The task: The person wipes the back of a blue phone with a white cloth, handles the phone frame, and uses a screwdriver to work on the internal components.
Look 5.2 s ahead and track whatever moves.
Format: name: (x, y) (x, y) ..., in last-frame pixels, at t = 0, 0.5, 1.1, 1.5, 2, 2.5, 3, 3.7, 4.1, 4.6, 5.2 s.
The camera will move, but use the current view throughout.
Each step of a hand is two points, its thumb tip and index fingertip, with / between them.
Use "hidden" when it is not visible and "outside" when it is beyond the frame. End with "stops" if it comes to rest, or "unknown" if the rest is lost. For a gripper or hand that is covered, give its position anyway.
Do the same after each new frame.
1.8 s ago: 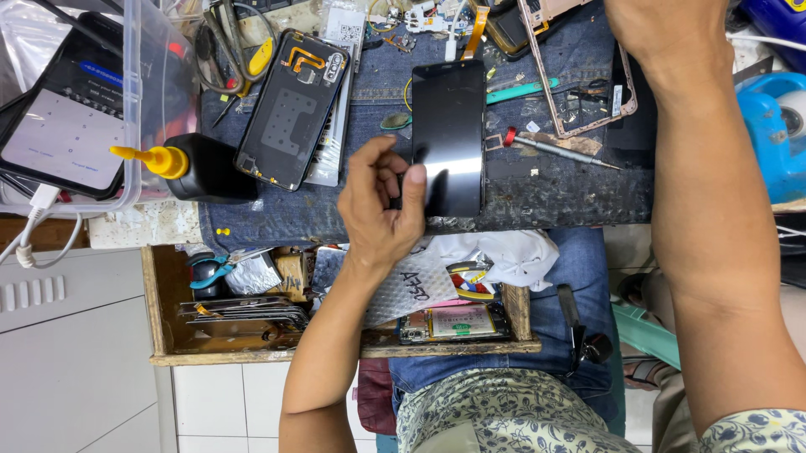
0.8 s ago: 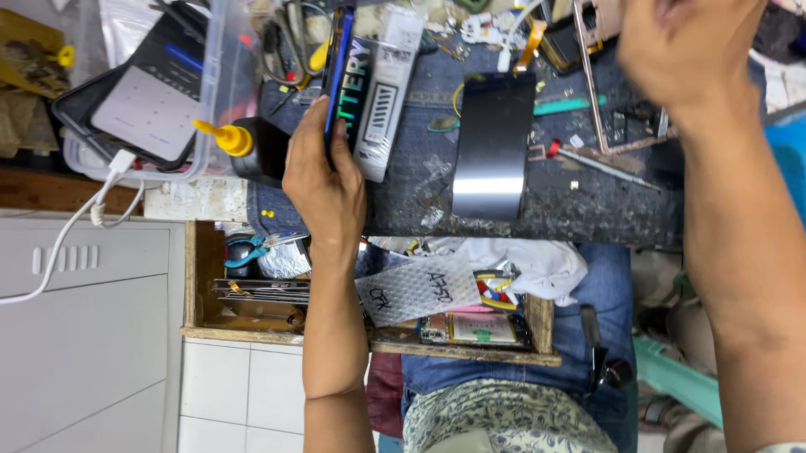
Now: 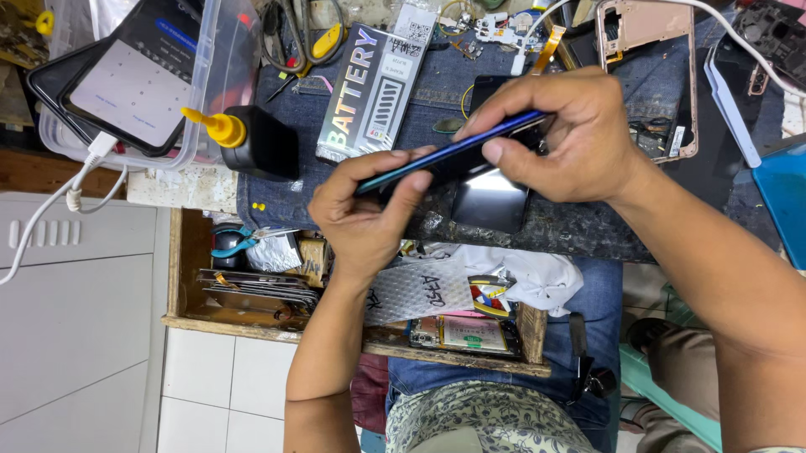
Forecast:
blue Vivo phone: (453, 154) (455, 158) (438, 133) (453, 138) (450, 146) (480, 121) (433, 152) (436, 157) (438, 158) (465, 173) (465, 165)
left hand: (420, 179)/(402, 162) (428, 177)/(414, 163) (390, 155)/(359, 118) (402, 159)/(367, 114) (399, 165)/(350, 117) (437, 182)/(428, 145) (413, 159)/(378, 132) (403, 155)/(384, 142) (402, 155)/(386, 144) (419, 168)/(417, 152) (412, 172)/(402, 133)
right hand: (492, 144)/(485, 131) (486, 145)/(484, 137) (503, 111)/(493, 102) (500, 123)/(509, 121) (495, 133)/(505, 126) (503, 111)/(497, 44) (500, 109)/(504, 90) (507, 117)/(494, 111) (497, 121)/(492, 116) (485, 150)/(481, 140) (476, 149)/(483, 135)

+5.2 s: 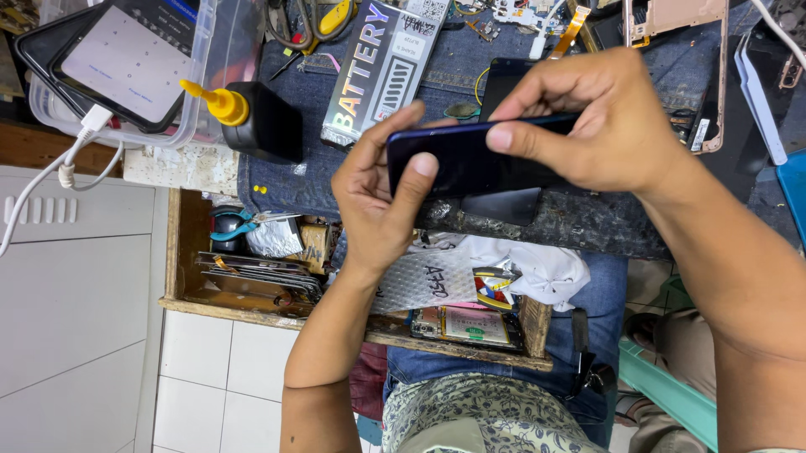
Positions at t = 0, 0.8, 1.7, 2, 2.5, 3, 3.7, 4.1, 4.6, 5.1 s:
blue Vivo phone: (482, 157) (496, 137) (420, 83) (415, 90) (383, 77) (383, 99) (391, 96) (397, 96) (400, 96) (385, 91)
left hand: (425, 163)/(416, 121) (399, 148)/(395, 120) (379, 123)/(353, 75) (444, 146)/(434, 106) (437, 140)/(348, 82) (463, 155)/(376, 94) (468, 162)/(384, 95) (468, 159)/(379, 93) (474, 162)/(386, 93) (456, 159)/(404, 92)
right hand: (494, 141)/(502, 126) (516, 106)/(532, 104) (530, 72)/(535, 65) (524, 81)/(521, 87) (510, 134)/(506, 105) (501, 149)/(497, 139) (496, 146)/(494, 136) (515, 149)/(499, 130) (484, 123)/(501, 139) (490, 162)/(479, 146)

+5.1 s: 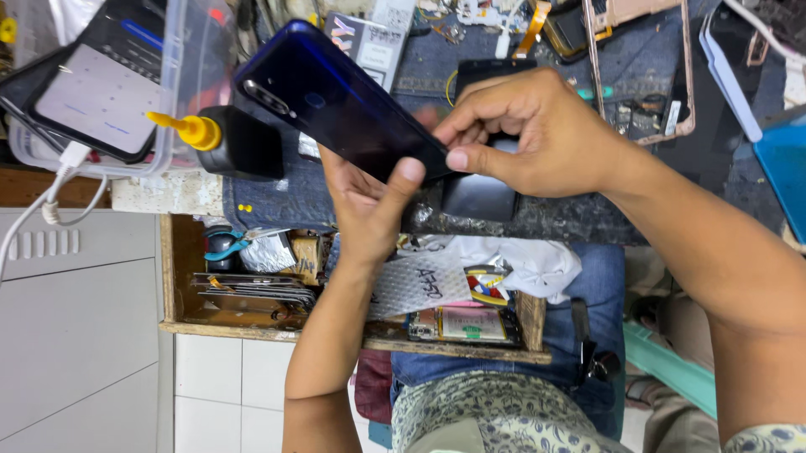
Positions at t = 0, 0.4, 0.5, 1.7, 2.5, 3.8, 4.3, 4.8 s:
blue Vivo phone: (343, 103) (322, 116) (325, 117) (373, 121) (378, 128) (385, 111) stops
black bottle with yellow nozzle: (234, 141) (234, 141) (234, 141) (225, 179) (235, 234) (553, 338) (553, 338) (754, 279)
left hand: (419, 161)/(362, 102) (362, 153)/(344, 82) (358, 145)/(351, 82) (394, 121)/(421, 106) (393, 133)/(418, 113) (413, 139)/(414, 83) (413, 139)/(414, 83) (431, 149)/(412, 84)
right hand: (450, 161)/(438, 147) (563, 88)/(543, 92) (553, 120)/(545, 106) (185, 164)/(198, 150) (254, 241)/(214, 179) (545, 322)/(535, 300) (545, 322)/(536, 299) (710, 290)/outside

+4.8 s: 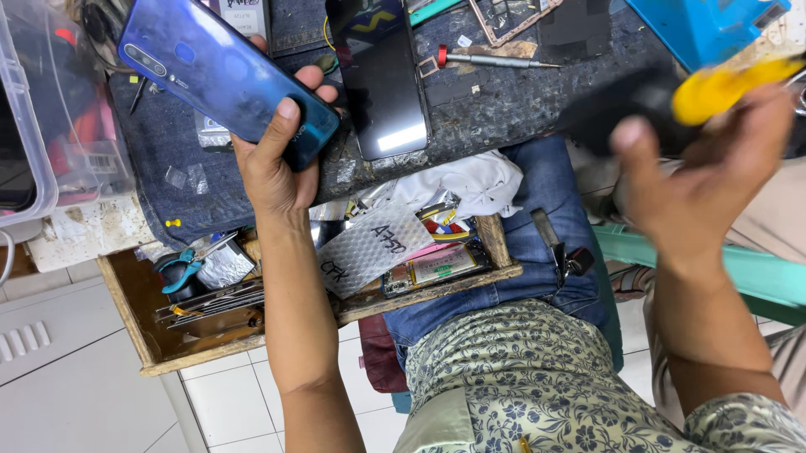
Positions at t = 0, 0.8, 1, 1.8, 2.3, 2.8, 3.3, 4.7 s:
blue Vivo phone: (229, 76) (233, 80) (269, 89) (374, 116) (370, 149) (382, 136) (386, 149) (405, 167)
black bottle with yellow nozzle: (642, 111) (645, 39) stops
white cloth: (463, 185) (456, 181) (456, 189) (448, 204) (459, 217) (445, 205) (458, 211) (453, 220)
left hand: (294, 104)/(255, 45) (299, 108)/(264, 48) (333, 125)/(313, 61) (417, 172)/(402, 134) (401, 182)/(397, 136) (417, 165)/(412, 122) (420, 180)/(404, 122) (431, 204)/(430, 170)
right hand: (624, 144)/(704, 94) (476, 184)/(482, 173) (512, 180)/(510, 179) (432, 181)/(427, 149) (436, 213)/(428, 183) (445, 187)/(448, 175) (438, 198)/(417, 79) (444, 164)/(441, 119)

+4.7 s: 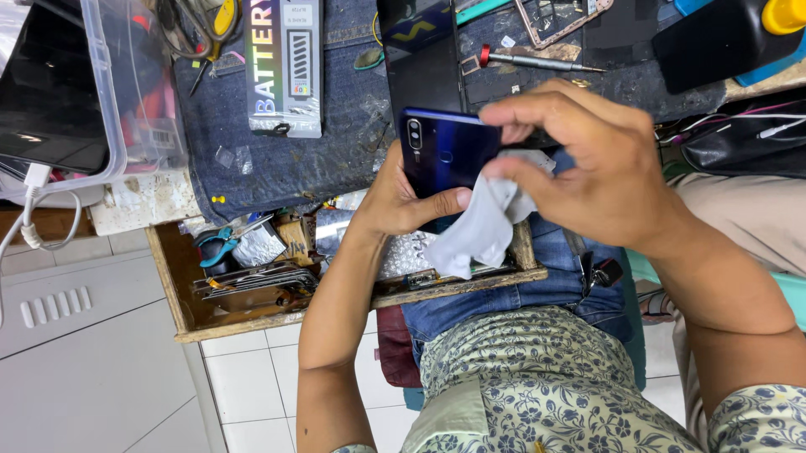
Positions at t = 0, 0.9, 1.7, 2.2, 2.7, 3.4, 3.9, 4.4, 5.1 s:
blue Vivo phone: (447, 161) (423, 153) (423, 147) (390, 127) (391, 126) (389, 136) (384, 100) (460, 126) (469, 90)
white cloth: (485, 220) (513, 213) (480, 220) (484, 221) (485, 228) (492, 215) (469, 214) (534, 196) (537, 175)
left hand: (469, 200)/(471, 166) (450, 175)/(461, 128) (470, 169)/(464, 129) (417, 135)/(414, 100) (413, 130)/(411, 87) (429, 140)/(411, 94) (360, 135)/(414, 69) (398, 159)/(484, 159) (344, 183)/(405, 68)
right hand: (492, 159)/(495, 114) (554, 200)/(540, 194) (493, 192)/(492, 192) (498, 199)/(489, 192) (489, 190)/(481, 176) (489, 171)/(484, 162) (452, 185)/(463, 169) (548, 154)/(568, 99) (571, 118)/(575, 101)

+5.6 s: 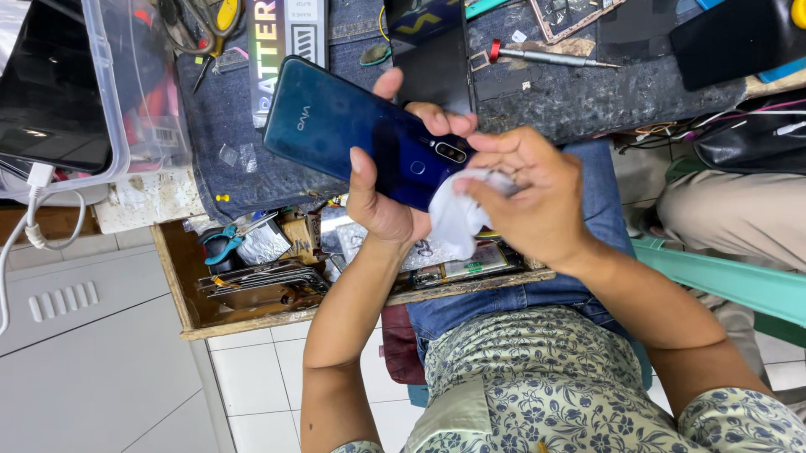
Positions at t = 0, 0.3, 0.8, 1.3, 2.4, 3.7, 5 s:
blue Vivo phone: (368, 136) (372, 130) (389, 125) (436, 135) (465, 198) (416, 153) (401, 152)
white cloth: (463, 210) (470, 202) (472, 218) (469, 236) (500, 212) (513, 211) (477, 228)
left hand: (352, 153)/(399, 86) (348, 150)/(411, 86) (327, 132)/(432, 77) (405, 166)/(460, 96) (452, 226)/(515, 172) (445, 176)/(450, 134) (413, 177)/(404, 105)
right hand: (460, 175)/(474, 133) (470, 168)/(479, 147) (453, 237)/(457, 218) (442, 230)/(444, 220) (508, 148)/(501, 128) (531, 184)/(519, 172) (485, 221)/(483, 181)

